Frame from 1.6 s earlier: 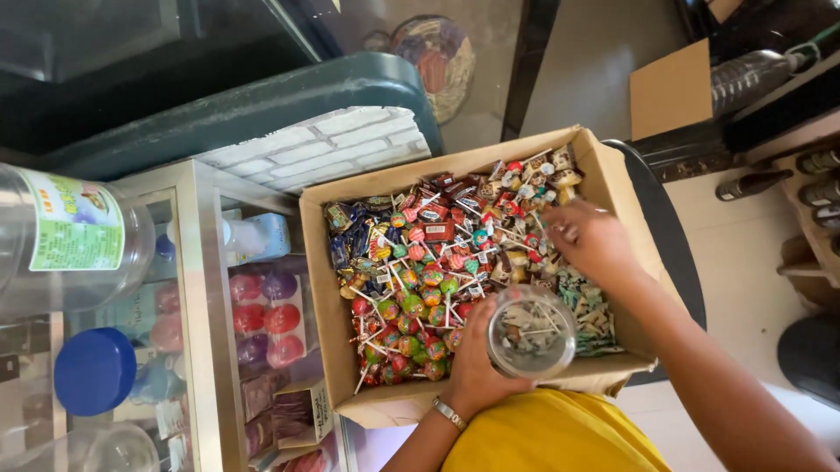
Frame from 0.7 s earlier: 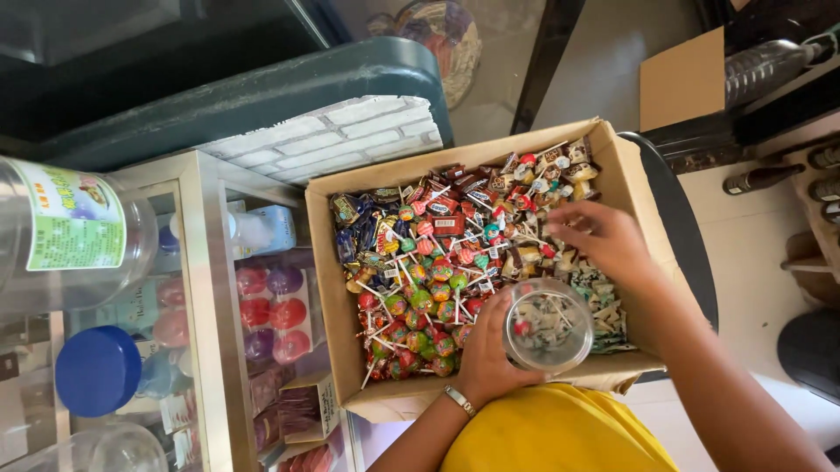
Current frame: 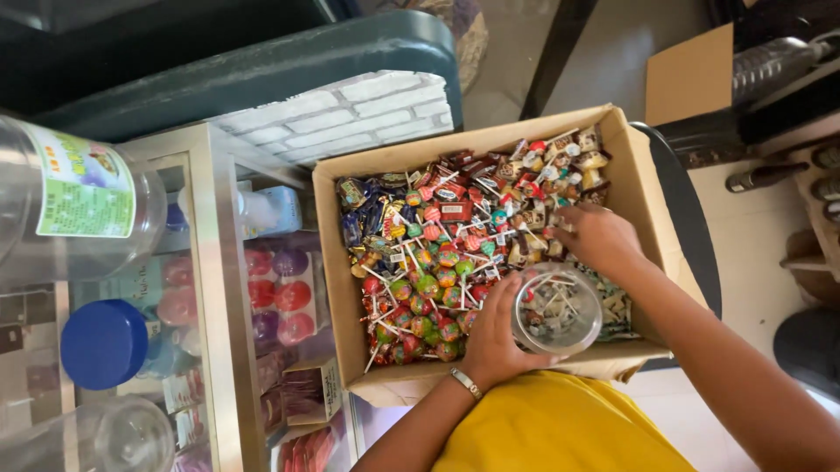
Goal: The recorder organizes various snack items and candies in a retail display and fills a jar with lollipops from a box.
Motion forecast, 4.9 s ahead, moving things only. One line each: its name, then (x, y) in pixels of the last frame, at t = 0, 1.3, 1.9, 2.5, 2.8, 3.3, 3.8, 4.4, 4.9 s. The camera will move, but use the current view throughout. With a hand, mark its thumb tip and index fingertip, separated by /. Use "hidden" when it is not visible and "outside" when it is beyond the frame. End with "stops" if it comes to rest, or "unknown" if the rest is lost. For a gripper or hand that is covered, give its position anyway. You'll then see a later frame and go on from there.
small red lollipop: (549, 233) hidden (535, 330) hidden hidden hidden hidden hidden hidden
small teal lollipop: hidden hidden hidden (488, 236) (500, 216) (535, 330) (526, 320) hidden hidden
small red lollipop: hidden hidden hidden hidden (496, 230) (496, 230) (501, 222) (530, 303) hidden
small red lollipop: hidden hidden hidden hidden hidden (525, 192) (525, 192) (529, 190) (513, 216)
right hand: (552, 229)/(559, 217) (548, 236)/(572, 236) (568, 251)/(565, 239) (497, 246)/(487, 224) (511, 229)/(507, 208) (556, 222)/(545, 218) (503, 235)/(512, 219) (530, 209)/(535, 191) (514, 230)/(517, 208)

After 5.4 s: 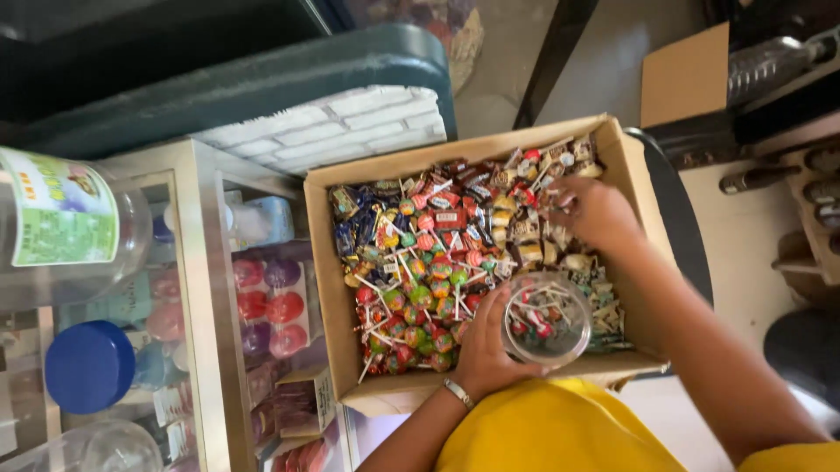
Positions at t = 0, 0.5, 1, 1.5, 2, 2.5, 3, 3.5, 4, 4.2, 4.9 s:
small teal lollipop: hidden hidden hidden (550, 229) (550, 229) (580, 230) (611, 230) (535, 345) hidden hidden hidden
right hand: (548, 223)/(551, 198) (528, 211)/(518, 175) (531, 211)/(537, 188) (576, 344)/(557, 301) (571, 216)/(583, 193) (545, 229)/(562, 199) (602, 249)/(604, 218) (564, 354)/(556, 329) (518, 198)/(515, 176) (524, 190)/(521, 181) (519, 169)/(512, 148)

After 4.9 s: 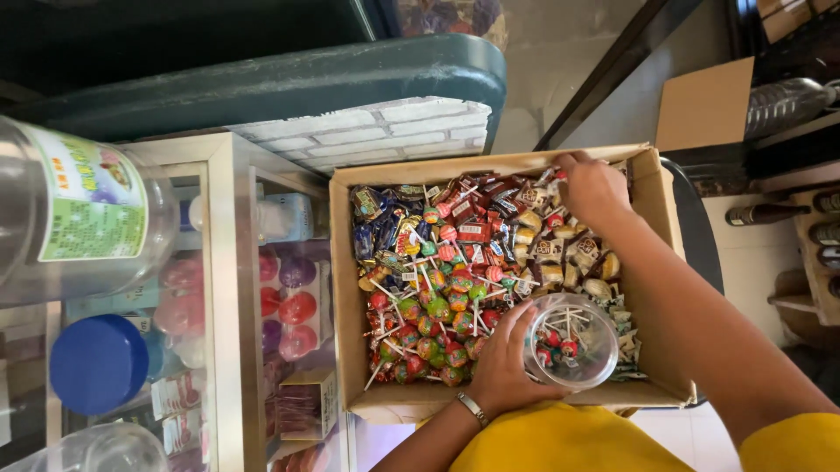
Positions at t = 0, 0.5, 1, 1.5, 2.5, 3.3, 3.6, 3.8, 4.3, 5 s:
small clear plastic jar: (570, 344) (574, 349) (580, 360) (588, 364) (578, 371) (582, 368) (607, 385) (614, 376) (589, 363) outside
small red lollipop: (560, 174) (576, 183) (593, 193) (556, 366) hidden hidden hidden hidden hidden hidden
small teal lollipop: hidden hidden (590, 231) (590, 231) hidden (549, 354) hidden hidden hidden hidden
small red lollipop: (555, 220) (555, 220) (555, 220) (555, 220) (555, 220) (555, 220) (555, 220) (551, 226) (602, 336) hidden
left hand: (564, 394)/(531, 307) (571, 396)/(530, 306) (570, 400)/(531, 310) (571, 400)/(533, 313) (571, 402)/(528, 313) (572, 402)/(531, 314) (572, 419)/(569, 351) (575, 417)/(577, 352) (567, 395)/(542, 311) (435, 428)/(378, 391)
right hand: (554, 190)/(548, 168) (570, 202)/(570, 172) (598, 213)/(597, 184) (619, 271)/(610, 249) (583, 232)/(587, 224) (600, 332)/(583, 305) (559, 237)/(550, 211) (565, 236)/(549, 213) (604, 350)/(599, 313) outside

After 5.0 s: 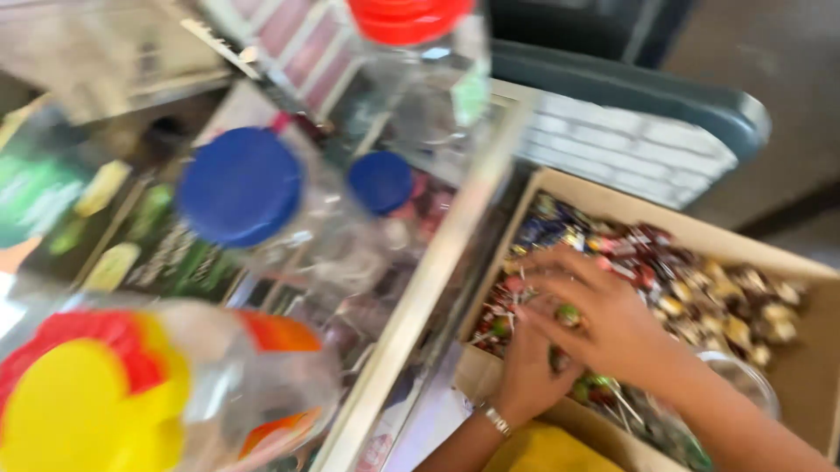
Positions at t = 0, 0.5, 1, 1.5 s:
small clear plastic jar: (719, 400) (719, 400) (719, 400) (819, 402)
small blue jar lid: (381, 182) (464, 215) (580, 260) (755, 401)
left hand: (582, 355)/(556, 299) (459, 359)/(460, 349) (563, 357)/(565, 343) (719, 440)/(739, 350)
right hand: (526, 315)/(519, 284) (393, 200)/(363, 157) (553, 294)/(572, 221) (720, 421)/(755, 362)

